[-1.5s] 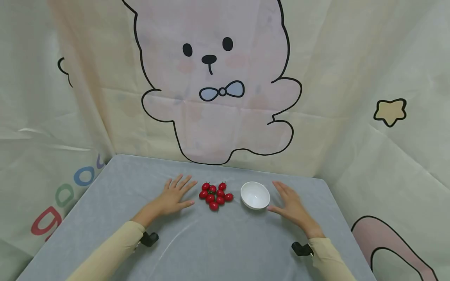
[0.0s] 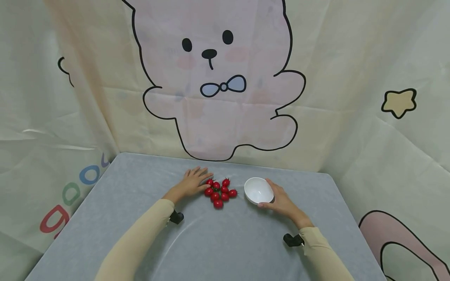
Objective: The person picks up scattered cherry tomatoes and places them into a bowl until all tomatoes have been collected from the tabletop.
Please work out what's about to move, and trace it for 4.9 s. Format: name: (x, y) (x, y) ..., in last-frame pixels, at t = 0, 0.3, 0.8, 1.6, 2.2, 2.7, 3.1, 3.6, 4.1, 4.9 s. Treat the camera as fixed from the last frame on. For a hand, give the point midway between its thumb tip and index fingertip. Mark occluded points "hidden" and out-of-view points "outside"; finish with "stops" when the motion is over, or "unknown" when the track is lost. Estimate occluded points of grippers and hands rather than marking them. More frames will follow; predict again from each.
red cherry tomato: (210, 183) (209, 183) (210, 183) (217, 177) (236, 178) (249, 184) (249, 187) (259, 199) stops
left hand: (214, 181) (214, 184) (214, 184) (222, 179) (240, 179) (253, 185) (253, 187) (253, 187) (250, 184) (216, 176)

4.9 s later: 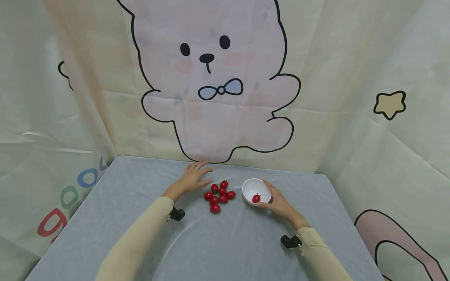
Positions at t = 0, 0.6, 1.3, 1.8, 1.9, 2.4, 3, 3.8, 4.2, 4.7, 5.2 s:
red cherry tomato: (208, 196) (208, 196) (208, 195) (207, 189) (207, 188) (208, 188) (212, 186) (230, 183) (239, 184) (249, 187) (250, 191)
left hand: (214, 177) (212, 193) (212, 197) (210, 191) (210, 191) (211, 191) (215, 188) (233, 186) (242, 186) (252, 190) (253, 193)

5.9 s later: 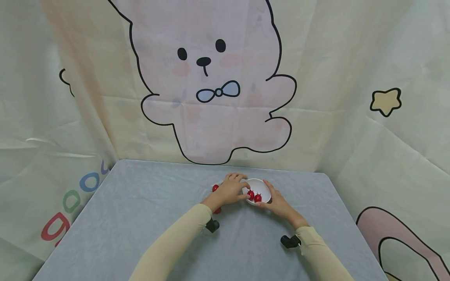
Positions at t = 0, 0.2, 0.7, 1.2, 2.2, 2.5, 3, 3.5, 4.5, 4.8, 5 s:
red cherry tomato: (215, 187) (215, 187) hidden hidden (215, 188) (215, 188) (216, 184) (227, 181) (251, 182) (255, 184) (256, 185)
left hand: (253, 194) (252, 193) (244, 189) (227, 186) (220, 190) (219, 191) (221, 186) (232, 182) (256, 184) (260, 186) (261, 187)

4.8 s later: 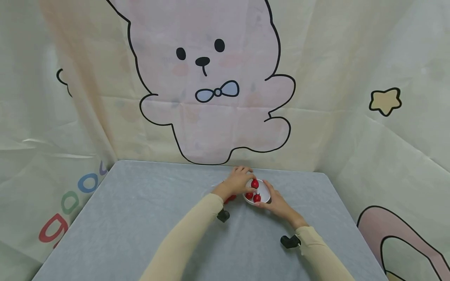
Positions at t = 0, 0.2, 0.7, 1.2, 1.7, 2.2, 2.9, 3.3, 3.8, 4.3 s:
left hand: (259, 186) (260, 187) (260, 188) (257, 185) (246, 176) (232, 180) (228, 184) stops

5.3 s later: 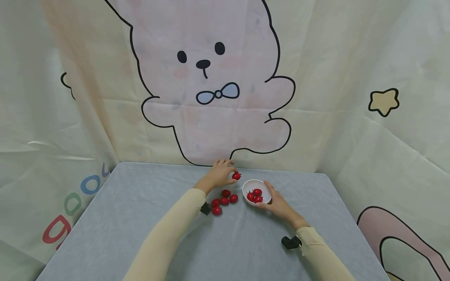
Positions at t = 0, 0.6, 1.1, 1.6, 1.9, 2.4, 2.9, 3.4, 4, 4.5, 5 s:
red cherry tomato: (236, 176) (247, 180) (250, 184) (250, 188) stops
left hand: (241, 178) (251, 182) (254, 186) (255, 187) (254, 186) (247, 181) (229, 189) (222, 200) (219, 205) (213, 201) (216, 200)

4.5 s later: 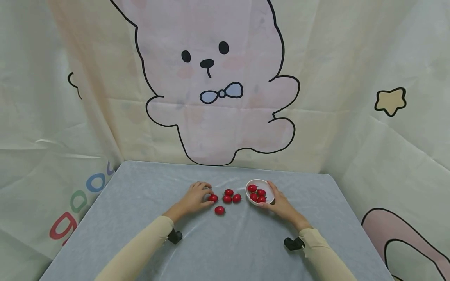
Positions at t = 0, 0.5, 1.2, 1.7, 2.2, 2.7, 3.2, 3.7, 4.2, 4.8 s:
red cherry tomato: (213, 199) (214, 199) (211, 198) (210, 198) (211, 197) (216, 189) (226, 187) (238, 184) (247, 184) (253, 184)
left hand: (217, 200) (219, 200) (216, 200) (215, 200) (215, 200) (220, 191) (230, 190) (243, 187) (252, 187) (258, 187)

